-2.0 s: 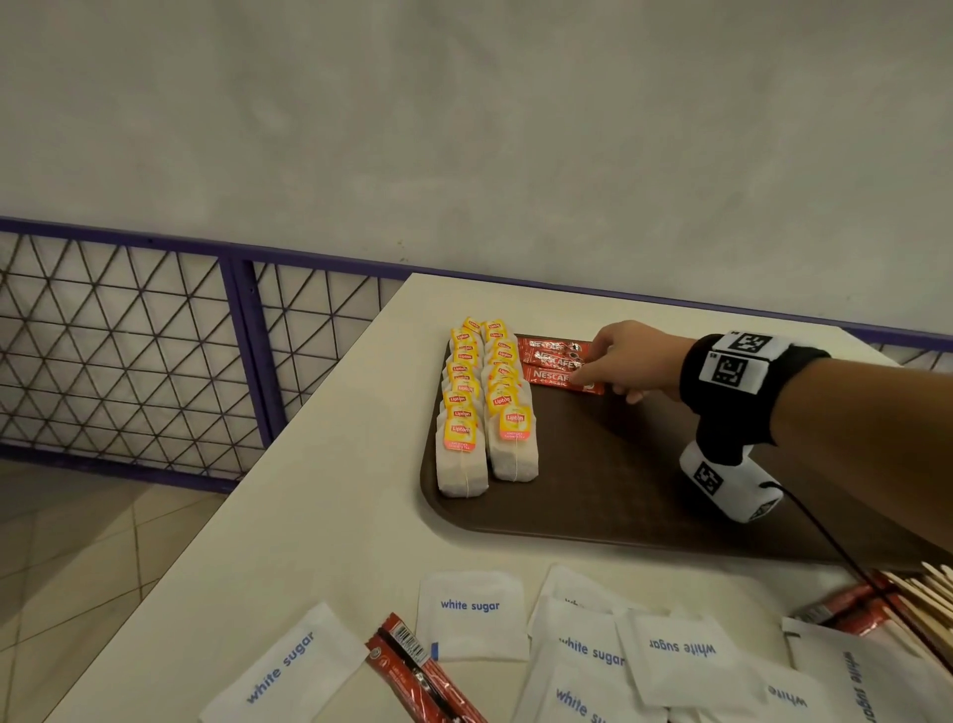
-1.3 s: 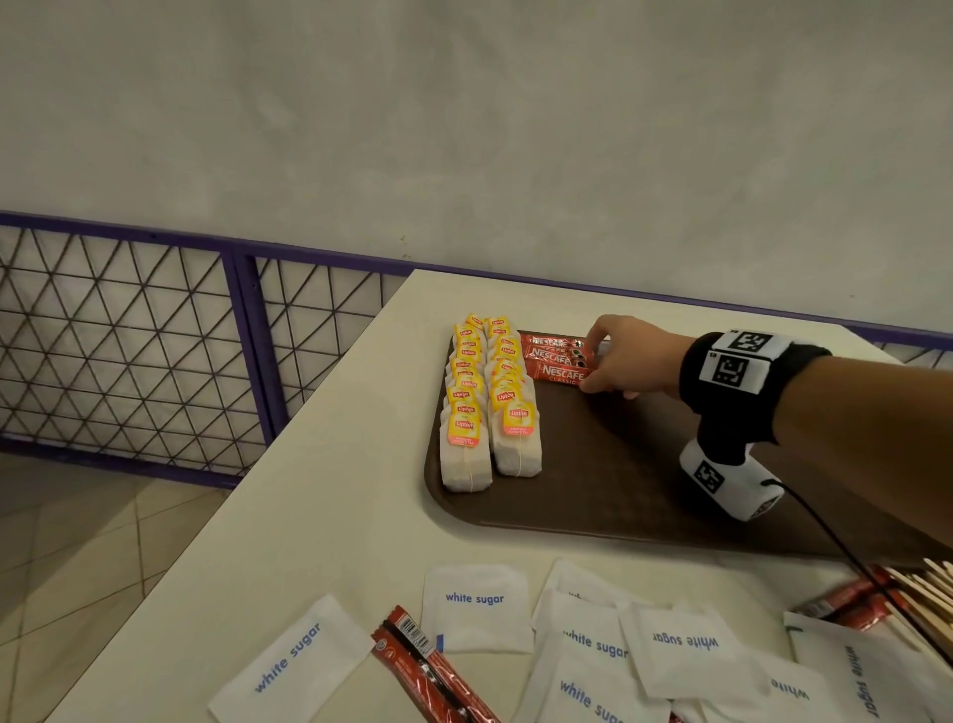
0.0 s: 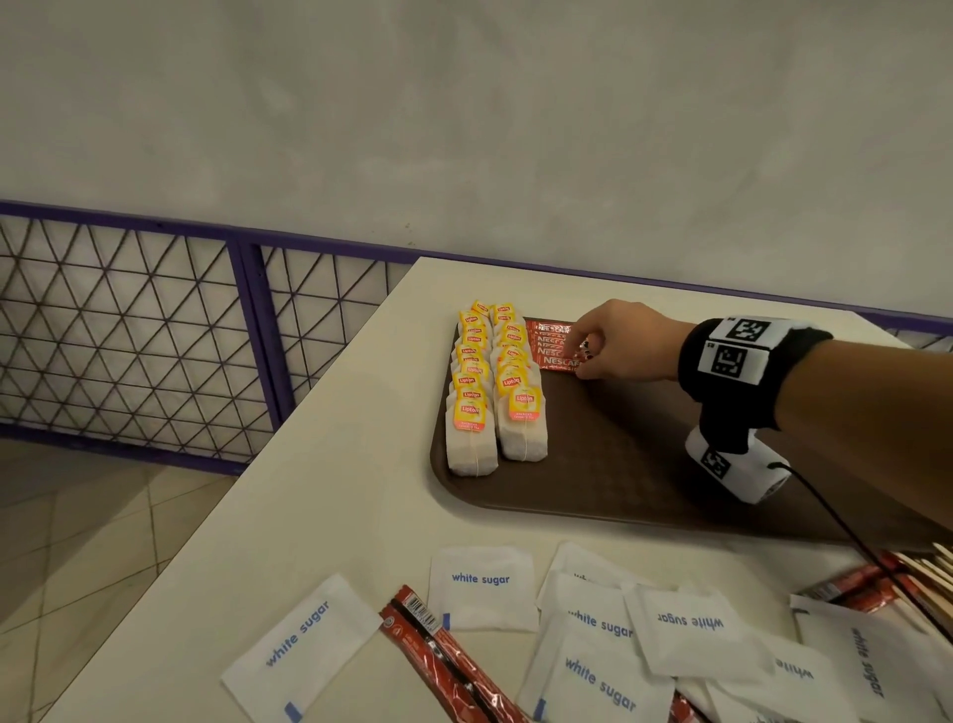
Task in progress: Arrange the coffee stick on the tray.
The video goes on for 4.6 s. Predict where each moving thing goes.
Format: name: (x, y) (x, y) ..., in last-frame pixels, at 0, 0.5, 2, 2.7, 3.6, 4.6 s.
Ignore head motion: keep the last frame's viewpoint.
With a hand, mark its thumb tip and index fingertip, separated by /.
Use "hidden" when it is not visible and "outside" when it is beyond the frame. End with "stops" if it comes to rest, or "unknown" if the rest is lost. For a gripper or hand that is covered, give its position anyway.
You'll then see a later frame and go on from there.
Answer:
red Nescafe coffee stick: (451, 662) (451, 662) outside outside outside outside
red Nescafe coffee stick: hidden outside (650, 624) (659, 635) (598, 644) (606, 633)

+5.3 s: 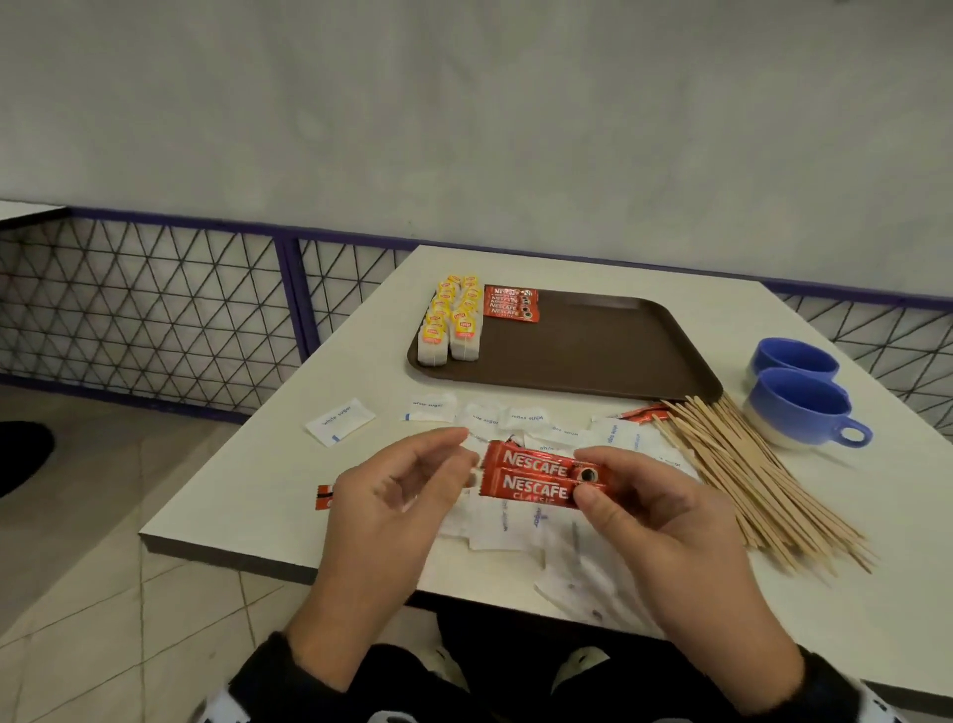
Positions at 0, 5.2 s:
red Nescafe coffee stick: (542, 489) (510, 321)
red Nescafe coffee stick: (543, 464) (511, 314)
left hand: (464, 464)/(469, 437) (374, 496)/(395, 469)
right hand: (580, 501)/(573, 462) (503, 366)/(507, 365)

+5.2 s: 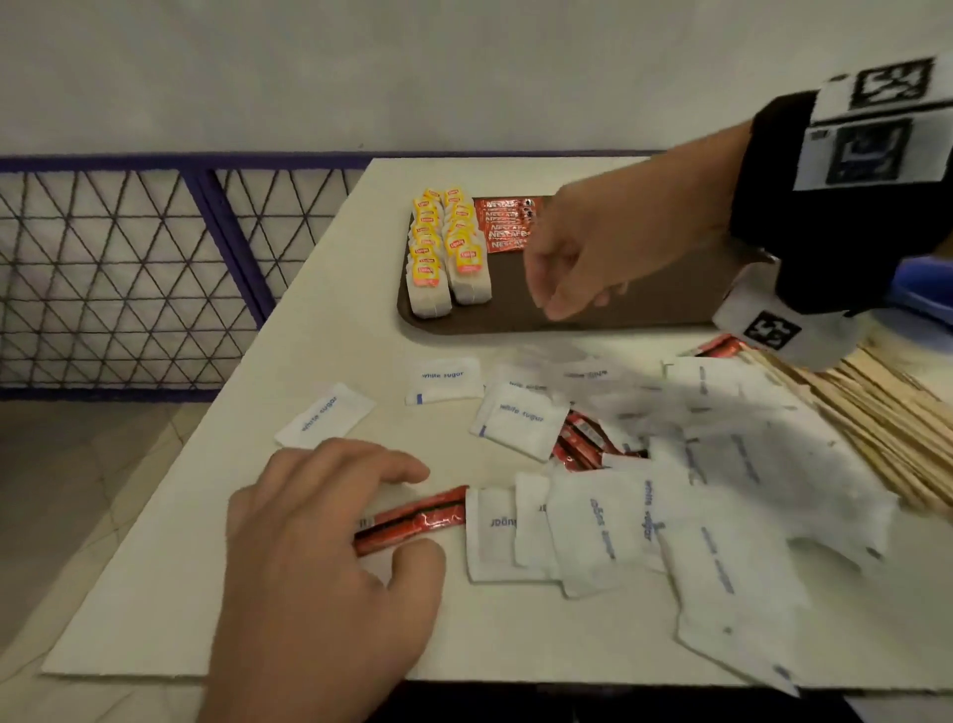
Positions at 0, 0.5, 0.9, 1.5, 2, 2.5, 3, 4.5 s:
red Nescafe coffee stick: (410, 520) (406, 491) (577, 494) (561, 478) (601, 479) (571, 474) (608, 534) (554, 505)
red Nescafe coffee stick: (718, 347) (718, 347) (718, 347) (710, 313) (700, 269) (617, 382) (607, 485) (569, 500)
left hand: (409, 551)/(429, 496) (412, 504)/(417, 470) (566, 510)/(593, 466) (541, 505)/(570, 474) (581, 498)/(556, 420) (562, 503)/(578, 519) (585, 512)/(504, 414) (468, 456)/(474, 428)
right hand: (546, 310)/(550, 308) outside (736, 623)/(716, 592) (721, 345)/(725, 346) (716, 273)/(718, 305) (636, 436)/(624, 448) (623, 484)/(629, 522) (612, 488)/(614, 535)

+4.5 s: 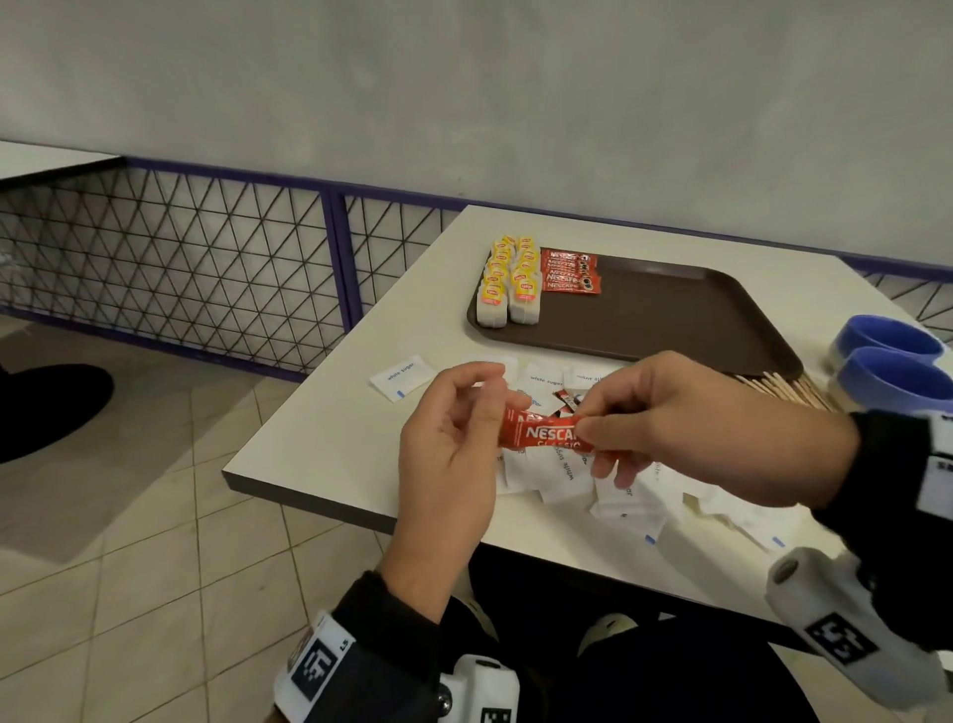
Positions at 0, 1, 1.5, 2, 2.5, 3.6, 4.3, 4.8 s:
red Nescafe coffee stick: (542, 426) (550, 431) (582, 366) hidden hidden hidden hidden (570, 295)
red Nescafe coffee stick: (554, 434) (551, 408) (581, 343) hidden hidden hidden hidden (570, 288)
left hand: (497, 384)/(504, 373) (532, 423)/(523, 395) (517, 401)/(507, 378) unknown
right hand: (581, 427)/(575, 453) (561, 413)/(559, 409) (587, 352)/(585, 356) unknown

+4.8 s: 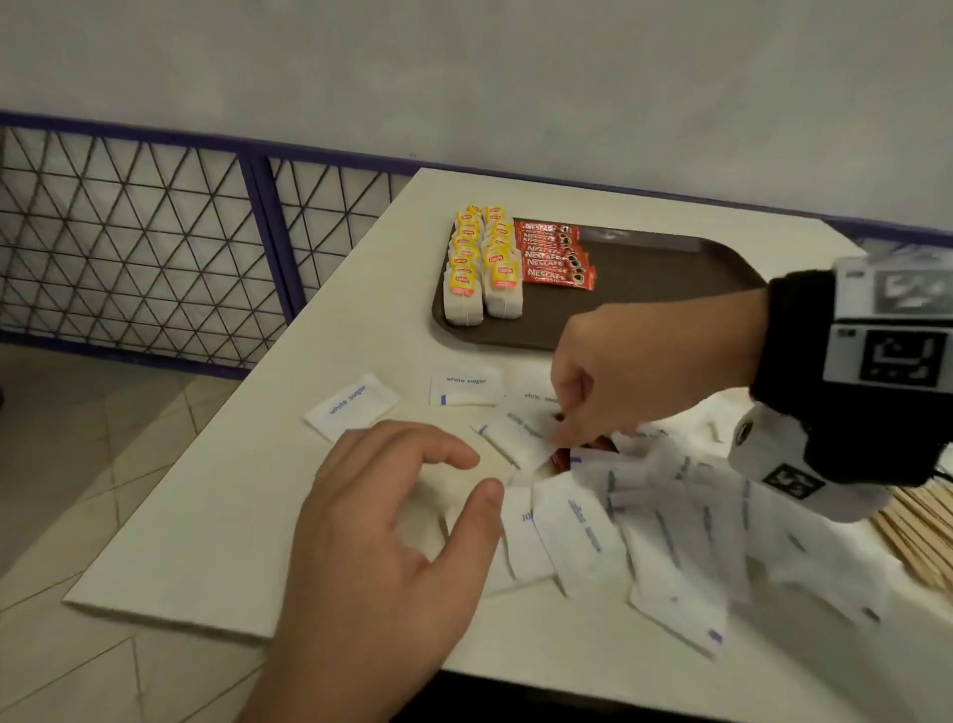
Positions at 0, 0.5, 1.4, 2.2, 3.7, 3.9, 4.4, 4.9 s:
pair of red Nescafe coffee sticks: (584, 449) (568, 429) (614, 314) (732, 560) (701, 542) (686, 518) (666, 502) (640, 515)
left hand: (495, 489)/(483, 468) (527, 518)/(503, 500) (514, 510)/(504, 510) (713, 590)/(707, 532) (738, 627)/(728, 592) (721, 605)/(703, 560) (725, 600)/(698, 553) (750, 634)/(727, 564)
right hand: (548, 439)/(586, 438) (560, 468)/(609, 453) (603, 330)/(610, 279) (776, 610)/(785, 582) (740, 586)/(732, 576) (731, 600)/(712, 565) (720, 583)/(704, 552) (721, 573)/(670, 538)

